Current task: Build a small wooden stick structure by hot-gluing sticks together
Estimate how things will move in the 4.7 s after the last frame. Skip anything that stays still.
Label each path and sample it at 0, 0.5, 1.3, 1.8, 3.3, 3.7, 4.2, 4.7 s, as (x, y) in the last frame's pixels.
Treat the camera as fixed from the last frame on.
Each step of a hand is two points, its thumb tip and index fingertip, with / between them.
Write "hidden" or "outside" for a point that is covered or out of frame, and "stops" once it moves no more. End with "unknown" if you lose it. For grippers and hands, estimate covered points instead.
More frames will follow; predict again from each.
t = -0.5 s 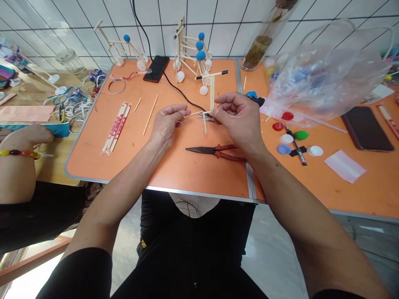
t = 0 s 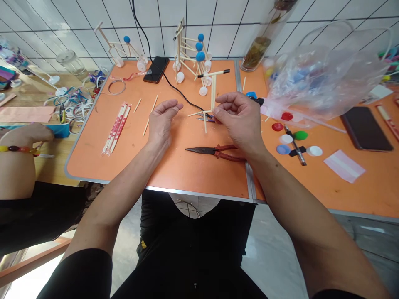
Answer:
left hand: (180, 107)/(177, 103) (208, 113)/(200, 111) (203, 110)/(198, 117) (210, 115)/(201, 114) (207, 116)/(200, 117) (206, 117)/(200, 118) (207, 117)/(199, 118) (208, 113)/(201, 118)
right hand: (210, 110)/(216, 102) (208, 110)/(214, 103) (202, 111)/(209, 108) stops

